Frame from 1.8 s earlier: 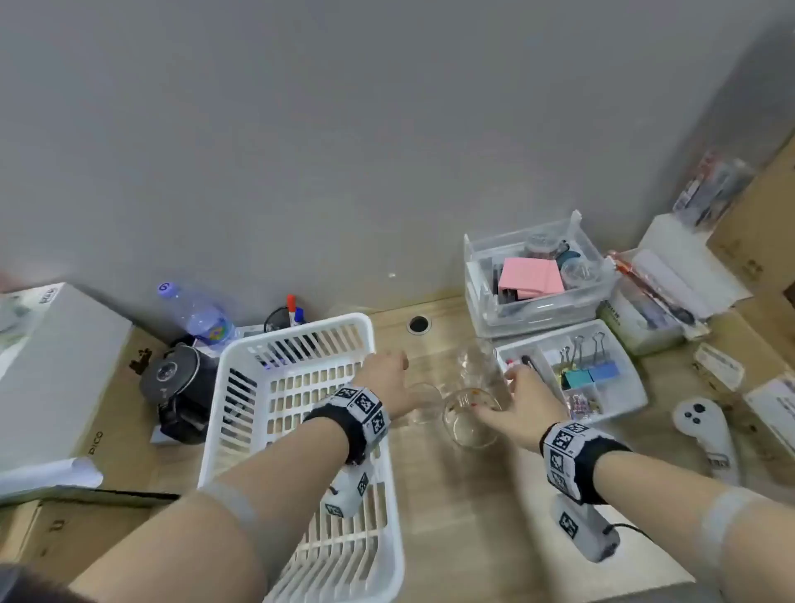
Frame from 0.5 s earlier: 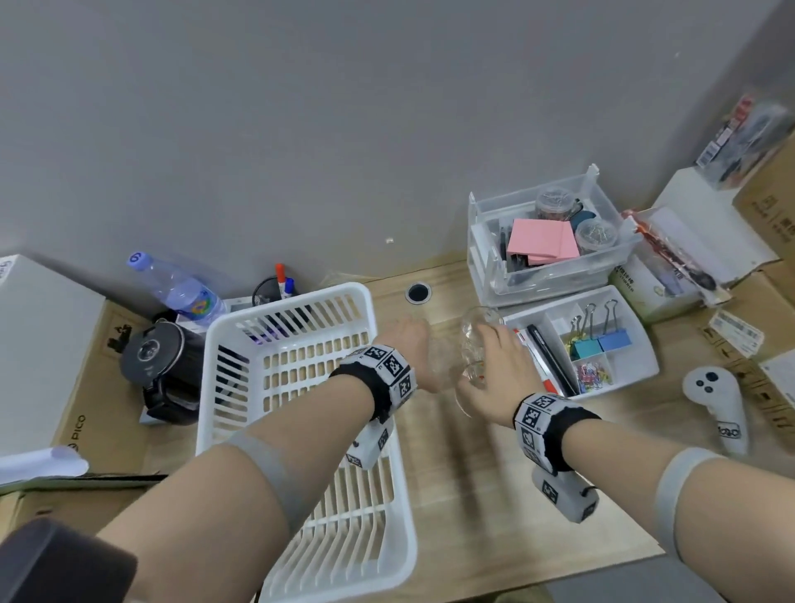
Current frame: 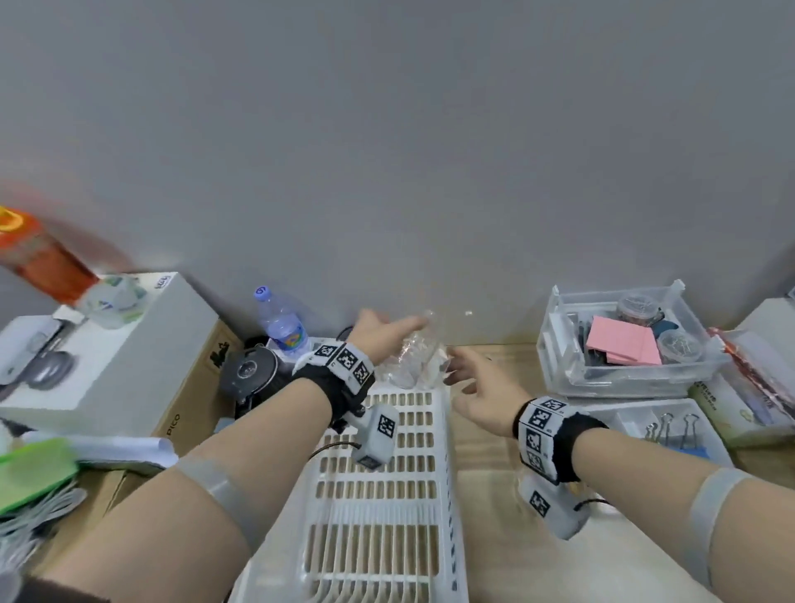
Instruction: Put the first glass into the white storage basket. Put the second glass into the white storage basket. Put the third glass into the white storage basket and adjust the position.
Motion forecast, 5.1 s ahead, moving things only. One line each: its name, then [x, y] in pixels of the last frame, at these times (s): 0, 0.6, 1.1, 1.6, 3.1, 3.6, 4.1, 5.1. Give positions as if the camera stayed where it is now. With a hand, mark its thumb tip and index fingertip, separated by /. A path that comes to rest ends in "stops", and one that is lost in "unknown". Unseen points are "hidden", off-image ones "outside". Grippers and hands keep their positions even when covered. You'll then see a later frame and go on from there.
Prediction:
clear drinking glass: [412, 358] [335, 389] [332, 387] hidden hidden hidden hidden hidden
clear faceted glass: [540, 420] [540, 420] [540, 420] [535, 427] [371, 404] stops
glass mug with orange print: [536, 476] [536, 476] [536, 476] [536, 476] [536, 476] [536, 476] [528, 465] [412, 362]
left hand: [434, 316]/[393, 334] [343, 390]/[330, 387] [345, 374]/[329, 385] [360, 384]/[340, 383] [384, 389]/[353, 357] [380, 391]/[349, 373] [374, 387]/[342, 363] [409, 375]/[400, 331]
right hand: [452, 399]/[443, 349] [395, 403]/[390, 377] [514, 388]/[518, 371] [525, 426]/[557, 402] [480, 389]/[483, 379] [520, 427]/[543, 407] [513, 504]/[541, 452] [444, 376]/[472, 353]

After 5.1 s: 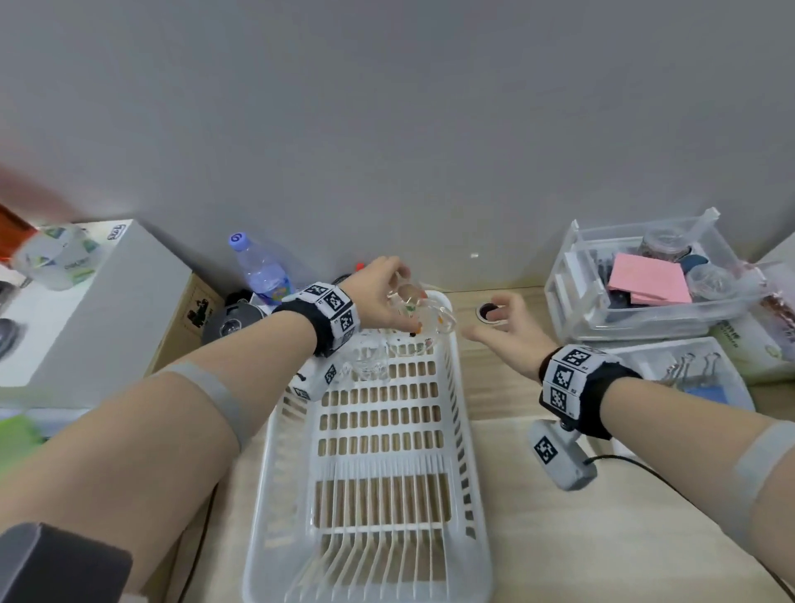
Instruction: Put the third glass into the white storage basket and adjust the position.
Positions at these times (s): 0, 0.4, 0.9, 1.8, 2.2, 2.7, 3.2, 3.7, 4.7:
clear faceted glass: [366, 358] [366, 358] [371, 354] [378, 348] [367, 348] [360, 352] [357, 352] [348, 356] [360, 346]
glass mug with orange print: [421, 312] [420, 339] [427, 349] [410, 343] [403, 343] [406, 337] [410, 337] [414, 337] [406, 340]
left hand: [420, 327]/[406, 278] [415, 366]/[414, 318] [420, 370]/[427, 318] [377, 356]/[376, 325] [374, 368]/[364, 325] [346, 371]/[351, 326] [338, 370]/[336, 334] [335, 378]/[340, 330] [339, 359]/[339, 324]
right hand: [460, 327]/[489, 300] [477, 329]/[498, 304] [471, 339]/[487, 312] [410, 374]/[403, 343] [413, 355]/[423, 320] [398, 355]/[424, 324] [387, 356]/[388, 319] [372, 369]/[366, 330] [412, 357]/[418, 316]

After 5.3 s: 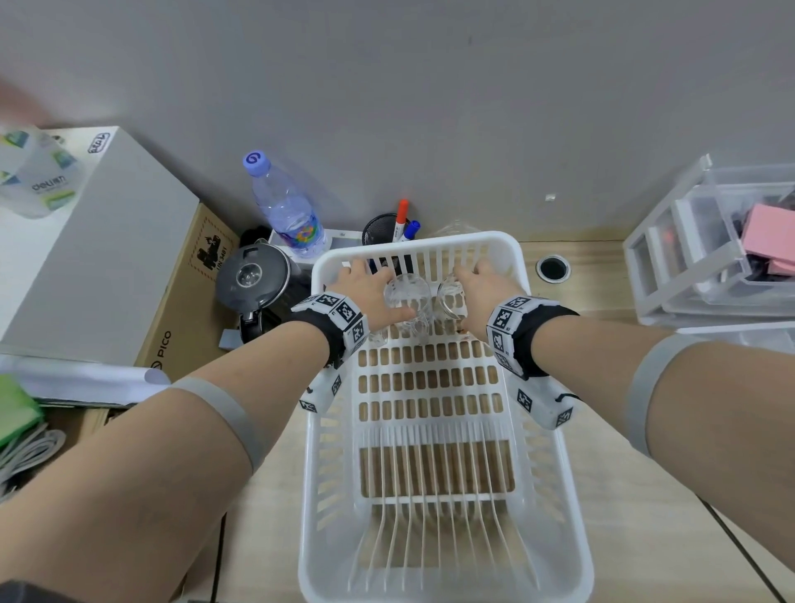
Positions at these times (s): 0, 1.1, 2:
left hand: [415, 310]/[391, 273] [372, 303]/[357, 272] [366, 306]/[356, 267]
right hand: [471, 313]/[463, 276] [474, 327]/[464, 279] [506, 282]/[498, 234]

